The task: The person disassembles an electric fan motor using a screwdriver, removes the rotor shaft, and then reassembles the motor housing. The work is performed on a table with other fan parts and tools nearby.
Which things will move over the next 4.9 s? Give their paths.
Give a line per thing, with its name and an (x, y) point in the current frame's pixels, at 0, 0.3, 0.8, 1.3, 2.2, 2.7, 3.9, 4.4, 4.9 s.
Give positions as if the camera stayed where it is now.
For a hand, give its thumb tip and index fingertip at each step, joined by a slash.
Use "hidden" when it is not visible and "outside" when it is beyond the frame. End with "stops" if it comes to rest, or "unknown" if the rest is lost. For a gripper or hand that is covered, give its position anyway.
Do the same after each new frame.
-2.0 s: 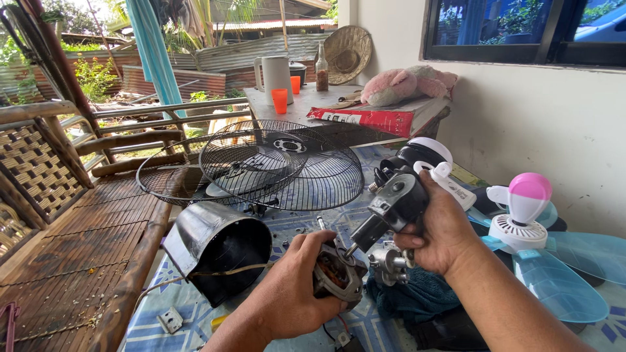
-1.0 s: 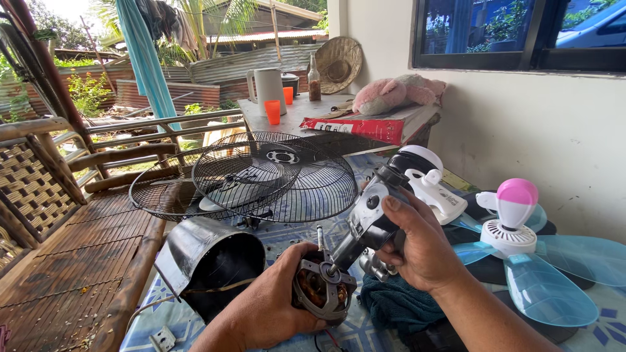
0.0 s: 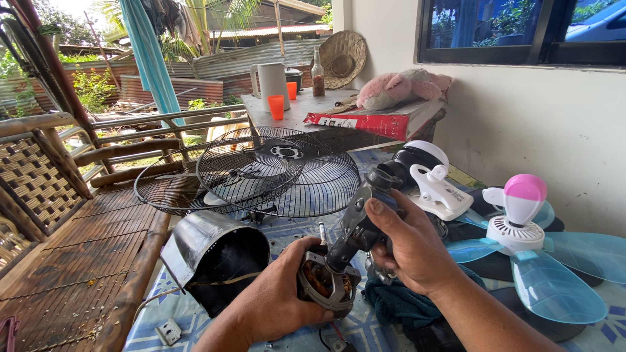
electric fan motor with shaft: (327, 282) (325, 281) (325, 282) (324, 278) (334, 286) (352, 311) (338, 283) (336, 284) (331, 287)
black plastic fan neck bracket: (366, 215) (365, 214) (362, 213) (362, 211) (411, 184) (402, 202) (378, 210) (373, 213) (374, 208)
metal oscillation gearbox with link arm: (381, 271) (382, 270) (384, 272) (383, 270) (394, 249) (403, 262) (401, 265) stops
left hand: (332, 318)/(318, 240) (330, 314)/(314, 240) (328, 316)/(313, 240) (322, 312)/(310, 239) (337, 330)/(324, 250) (318, 338)/(364, 270) (348, 296)/(359, 267) (348, 302)/(362, 264) (333, 332)/(317, 248)
right hand: (375, 202)/(366, 203) (372, 203)/(366, 205) (382, 198)/(362, 212) (372, 201)/(361, 208) (446, 159)/(415, 170) (422, 171)/(409, 186) (379, 206)/(379, 208) (375, 210)/(375, 213) (379, 210)/(375, 216)

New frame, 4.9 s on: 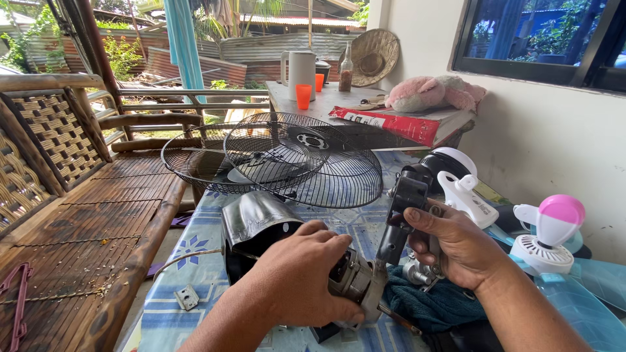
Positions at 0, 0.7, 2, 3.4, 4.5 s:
electric fan motor with shaft: (354, 281) (357, 278) (355, 271) (342, 270) (342, 269)
black plastic fan neck bracket: (405, 208) (400, 208) (403, 203) (453, 163) (406, 205)
left hand: (354, 326)/(342, 240) (364, 322)/(332, 253) (362, 311)/(337, 244) (333, 283)/(332, 229) (336, 282)/(330, 239)
right hand: (411, 211)/(403, 216) (390, 211)/(395, 216) (405, 219)/(402, 208) (470, 175)/(444, 180) (400, 224)/(409, 191)

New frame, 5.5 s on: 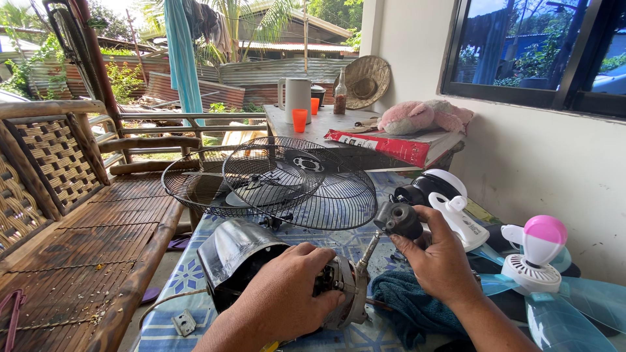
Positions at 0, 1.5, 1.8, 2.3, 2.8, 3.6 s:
electric fan motor with shaft: (342, 290) (341, 288) (348, 299) (353, 308) stops
black plastic fan neck bracket: (401, 221) (365, 258) stops
metal oscillation gearbox with link arm: hidden (446, 283) (437, 289) (415, 311) (424, 316) (418, 282)
left hand: (337, 303)/(330, 263) (340, 303)/(330, 261) (363, 302)/(340, 273) (361, 309)/(349, 290) (357, 289)/(343, 283) (352, 283)/(344, 274)
right hand: (395, 239)/(406, 213) (468, 202)/(443, 198) (494, 197)/(447, 191) (424, 225)/(393, 210) (399, 240)/(392, 226) (408, 277)/(398, 265)

